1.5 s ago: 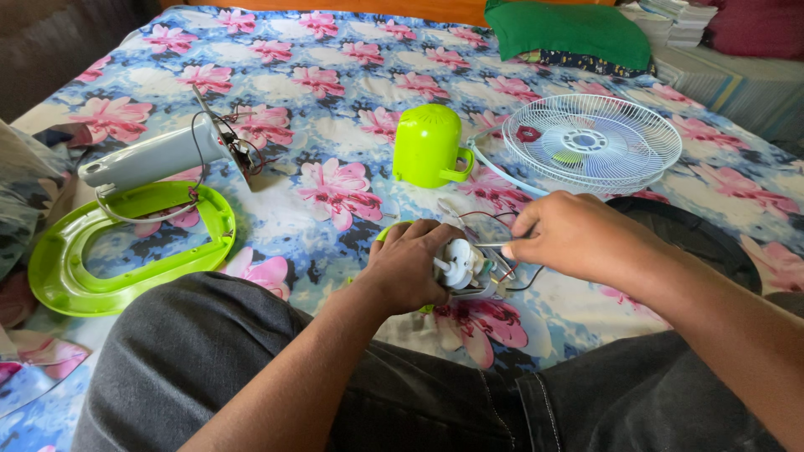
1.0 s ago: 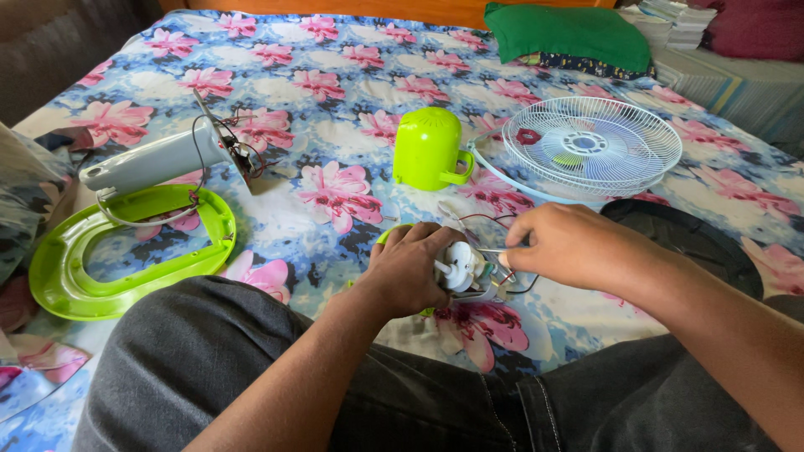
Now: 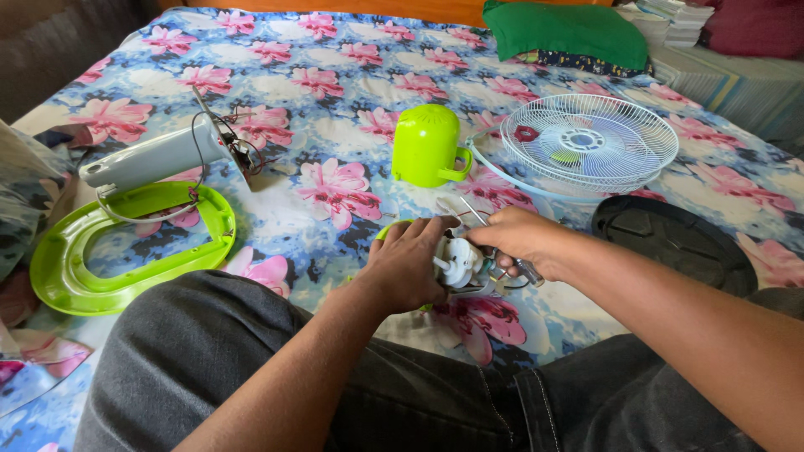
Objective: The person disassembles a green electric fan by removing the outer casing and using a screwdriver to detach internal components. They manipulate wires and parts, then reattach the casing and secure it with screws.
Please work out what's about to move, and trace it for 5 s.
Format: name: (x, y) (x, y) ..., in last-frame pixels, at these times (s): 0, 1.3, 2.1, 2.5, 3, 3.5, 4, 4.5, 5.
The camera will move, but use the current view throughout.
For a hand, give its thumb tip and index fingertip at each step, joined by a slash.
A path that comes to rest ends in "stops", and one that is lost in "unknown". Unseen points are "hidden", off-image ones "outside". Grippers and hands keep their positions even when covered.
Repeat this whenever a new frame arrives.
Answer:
fan motor assembly with green plate: (452, 266) (452, 268) (455, 268) (450, 259) (412, 230) (406, 225) (420, 191) (434, 190) (440, 207)
slim clear-handled screwdriver: (505, 244) (556, 198) (691, 163) (605, 232) (558, 295) (559, 303) stops
left hand: (442, 303)/(454, 223) (440, 301)/(460, 236) (439, 302)/(459, 238) (438, 287)/(450, 225) (422, 251)/(412, 195) (413, 238)/(399, 186) (406, 184)/(391, 162) (412, 188)/(407, 173) (415, 205)/(400, 186)
right hand: (464, 237)/(479, 249) (541, 224)/(535, 221) (676, 159)/(666, 138) (580, 228)/(566, 217) (534, 295)/(543, 295) (485, 227)/(491, 220) (508, 171)/(521, 170) (492, 172)/(471, 161) (479, 191)/(474, 206)

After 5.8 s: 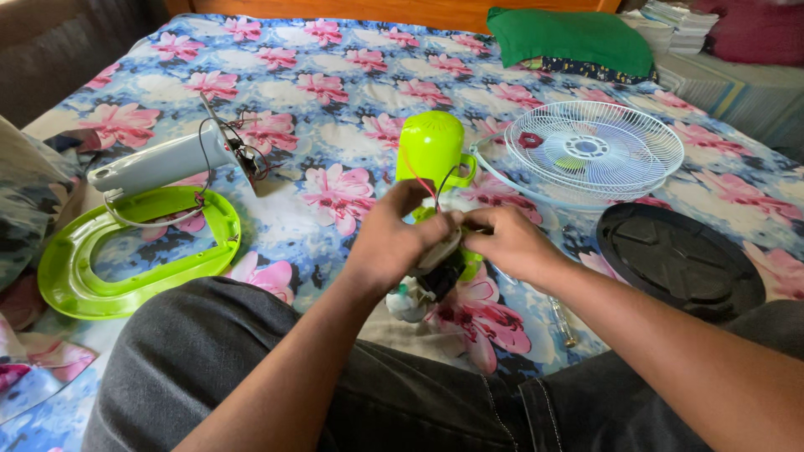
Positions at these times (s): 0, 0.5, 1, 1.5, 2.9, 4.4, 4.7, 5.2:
slim clear-handled screwdriver: (560, 319) (560, 319) (545, 300) (505, 236) (488, 241) (496, 266) (480, 244) (482, 245)
left hand: (452, 218)/(429, 188) (456, 237)/(431, 205) (445, 228)/(425, 207) (440, 227)/(415, 198) (437, 229)/(416, 200) (444, 235)/(429, 203) stops
right hand: (464, 240)/(458, 229) (458, 243)/(442, 230) (538, 307)/(552, 309) (515, 249)/(513, 245) (492, 250)/(494, 254) (496, 249)/(480, 268) (483, 251)/(481, 257) (482, 250)/(490, 258)

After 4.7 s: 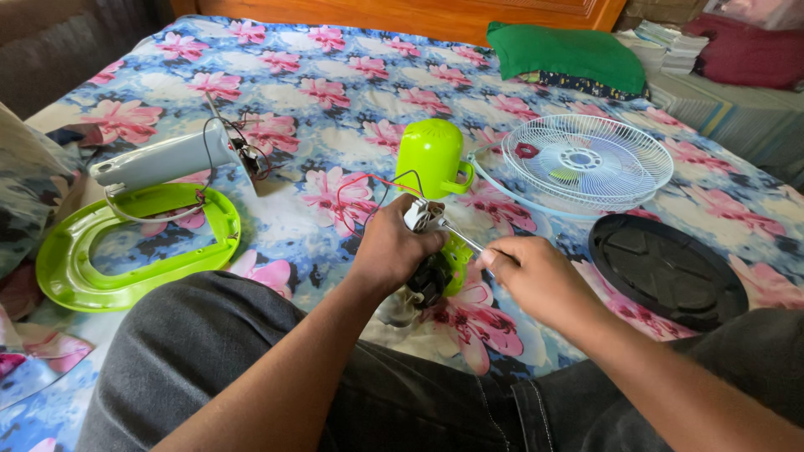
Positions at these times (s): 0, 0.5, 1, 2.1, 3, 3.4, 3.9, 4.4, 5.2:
fan motor assembly with green plate: (428, 275) (428, 276) (431, 277) (431, 274) (419, 266) (421, 269) (408, 257) (449, 242) (454, 247)
slim clear-handled screwdriver: (479, 249) (480, 250) (477, 250) (489, 250) (468, 244) (482, 265) (516, 312) hidden hidden
left hand: (442, 237)/(431, 210) (444, 237)/(433, 211) (446, 239)/(436, 213) (442, 236)/(427, 207) (418, 219)/(413, 211) (425, 227)/(421, 210) (388, 206)/(382, 202) (387, 209)/(402, 206) (395, 205)/(406, 202)
right hand: (481, 256)/(478, 262) (479, 255)/(486, 264) (488, 259)/(479, 274) (492, 261)/(482, 252) (472, 259)/(460, 235) (483, 262)/(464, 248) (501, 308)/(500, 296) (489, 228)/(459, 244) (487, 228)/(470, 237)

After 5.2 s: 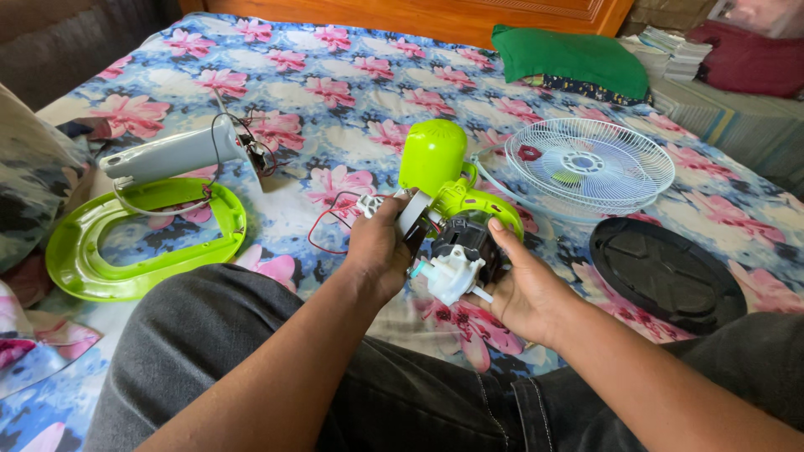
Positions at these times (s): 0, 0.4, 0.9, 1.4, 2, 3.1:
fan motor assembly with green plate: (460, 241) (464, 240) (465, 242) (450, 212) (434, 188) (445, 197)
left hand: (402, 199)/(413, 196) (405, 196)/(415, 194) (404, 200)/(412, 203) (372, 191)/(391, 192) (349, 183)/(369, 177) (358, 185)/(380, 181)
right hand: (493, 222)/(476, 232) (496, 217)/(479, 225) (497, 222)/(480, 227) (528, 199)/(526, 209) (595, 46)/(590, 51) (544, 118)/(541, 129)

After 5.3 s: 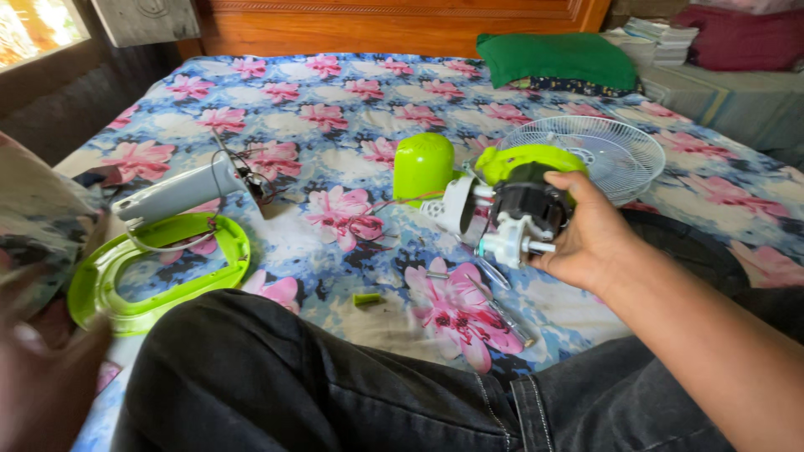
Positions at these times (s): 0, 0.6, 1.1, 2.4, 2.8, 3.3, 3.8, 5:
fan motor assembly with green plate: (524, 207) (496, 240) (486, 253) (188, 145) (129, 172) (181, 167) (204, 163) (210, 164)
green motor cover with handle: (423, 168) (423, 168) (423, 168) (423, 168) (423, 168) (423, 168) (415, 171) (401, 225)
left hand: (159, 274)/(100, 244) (436, 201)/(440, 208) (467, 233)/(447, 185) (120, 186)/(184, 124) (44, 213)/(111, 155) (98, 192)/(168, 152) (130, 179)/(195, 146) (137, 182)/(202, 150)
right hand: (552, 176)/(528, 185) (501, 212)/(496, 190) (500, 218)/(480, 201) (472, 252)/(488, 273) (497, 242)/(502, 261) (459, 189)/(474, 171) (409, 149)/(431, 126) (408, 234)/(422, 216)

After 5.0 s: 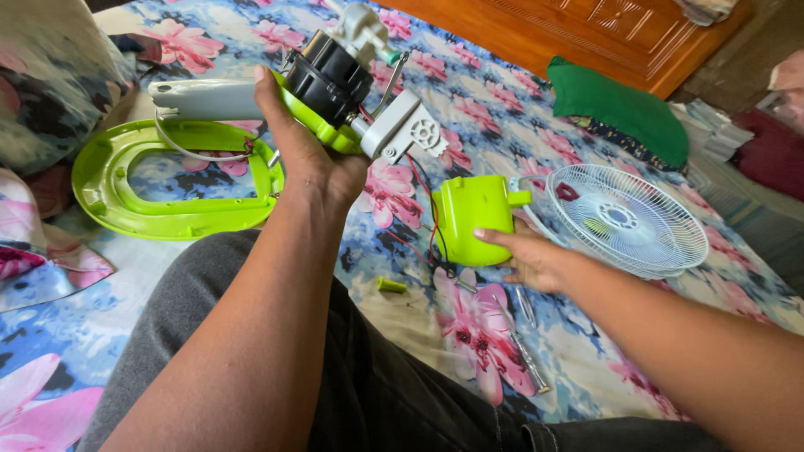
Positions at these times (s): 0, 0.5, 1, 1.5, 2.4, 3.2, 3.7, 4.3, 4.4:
fan motor assembly with green plate: (329, 85) (411, 118) (505, 215) (493, 229) (494, 227) (505, 223) (494, 225) (487, 232) (485, 232)
green motor cover with handle: (476, 221) (590, 198) (599, 228) (578, 237) (583, 231) (605, 228) (578, 235) (571, 240) (570, 240)
left hand: (256, 75)/(323, 66) (351, 78)/(415, 86) (500, 162)/(538, 191) (511, 168)/(546, 196) (510, 171)/(547, 197) (509, 161)/(548, 193) (513, 167)/(546, 192) (508, 175)/(536, 196) (506, 174)/(536, 196)
right hand: (478, 231)/(487, 217) (637, 201)/(609, 195) (640, 208)/(642, 181) (608, 225)/(615, 190) (614, 219)/(625, 183) (638, 214)/(652, 175) (601, 226)/(614, 186) (592, 237)/(604, 193) (591, 238)/(602, 193)

